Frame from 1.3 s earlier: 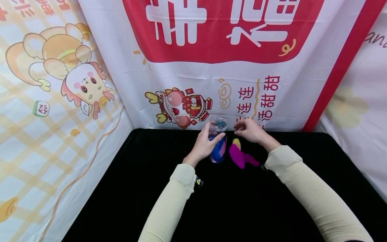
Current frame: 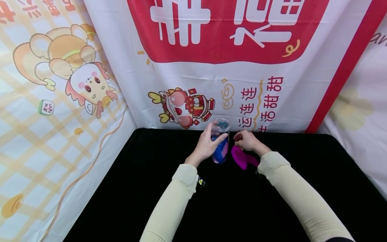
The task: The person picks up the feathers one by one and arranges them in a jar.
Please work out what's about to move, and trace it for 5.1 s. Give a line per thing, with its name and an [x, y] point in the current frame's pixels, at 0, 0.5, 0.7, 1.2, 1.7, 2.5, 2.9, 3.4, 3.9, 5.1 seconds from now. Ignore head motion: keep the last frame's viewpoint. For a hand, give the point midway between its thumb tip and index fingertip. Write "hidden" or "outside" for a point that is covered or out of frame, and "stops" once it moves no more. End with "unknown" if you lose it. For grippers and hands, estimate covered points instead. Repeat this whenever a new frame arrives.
magenta feather: [240, 157] [240, 157] [241, 157] [244, 156] [246, 156] [248, 155] [249, 154] [248, 153] [243, 152] [241, 144]
right hand: [232, 142] [232, 146] [232, 147] [232, 145] [233, 143] [236, 141] [237, 140] [239, 137] [240, 136] [241, 128]

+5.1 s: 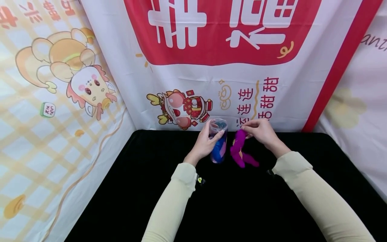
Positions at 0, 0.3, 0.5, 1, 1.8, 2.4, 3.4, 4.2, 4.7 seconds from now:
magenta feather: [238, 143] [238, 140] [237, 137] [234, 131] [232, 119] [228, 110] [224, 119] [221, 122] [220, 127]
right hand: [238, 127] [237, 125] [237, 122] [235, 114] [235, 102] [232, 94] [224, 103] [220, 107] [218, 115]

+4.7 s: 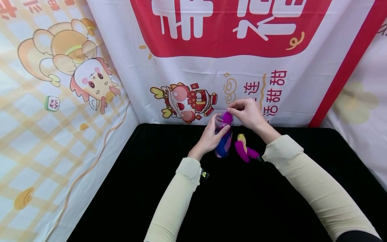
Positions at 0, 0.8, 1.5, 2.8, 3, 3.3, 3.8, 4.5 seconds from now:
magenta feather: [226, 122] [225, 131] [226, 134] [226, 137] [226, 137] [225, 137] [225, 140] [223, 147]
right hand: [224, 110] [221, 115] [221, 116] [220, 119] [220, 119] [220, 116] [221, 116] [224, 115]

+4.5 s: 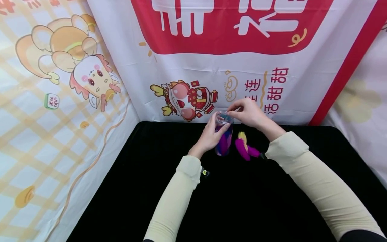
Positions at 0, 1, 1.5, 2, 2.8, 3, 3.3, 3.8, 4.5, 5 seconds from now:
right hand: [224, 113] [232, 111] [234, 114] [236, 124] [237, 135] [237, 137] [236, 138] [235, 140] stops

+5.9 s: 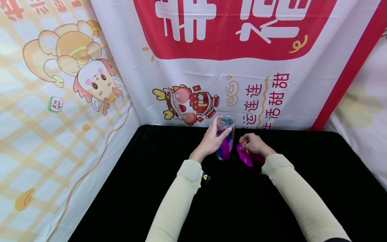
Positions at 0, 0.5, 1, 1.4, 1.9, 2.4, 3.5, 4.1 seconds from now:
magenta feather: [244, 156] [245, 156] [245, 154] [244, 153] [243, 149] [244, 146] [245, 140] [246, 137]
right hand: [237, 146] [239, 145] [239, 141] [239, 140] [239, 137] [239, 134] [241, 127] [242, 124]

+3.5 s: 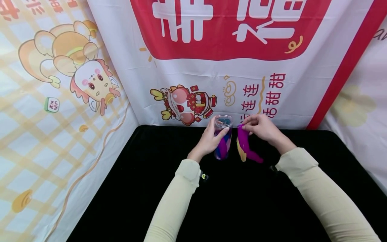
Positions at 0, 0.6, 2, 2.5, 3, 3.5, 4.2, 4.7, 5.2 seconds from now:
magenta feather: [243, 140] [243, 137] [241, 131] [241, 129] [240, 126] [239, 123] [238, 119] [236, 115] [234, 111]
right hand: [239, 127] [239, 124] [238, 117] [238, 115] [238, 111] [236, 108] [236, 105] [235, 101] [236, 97]

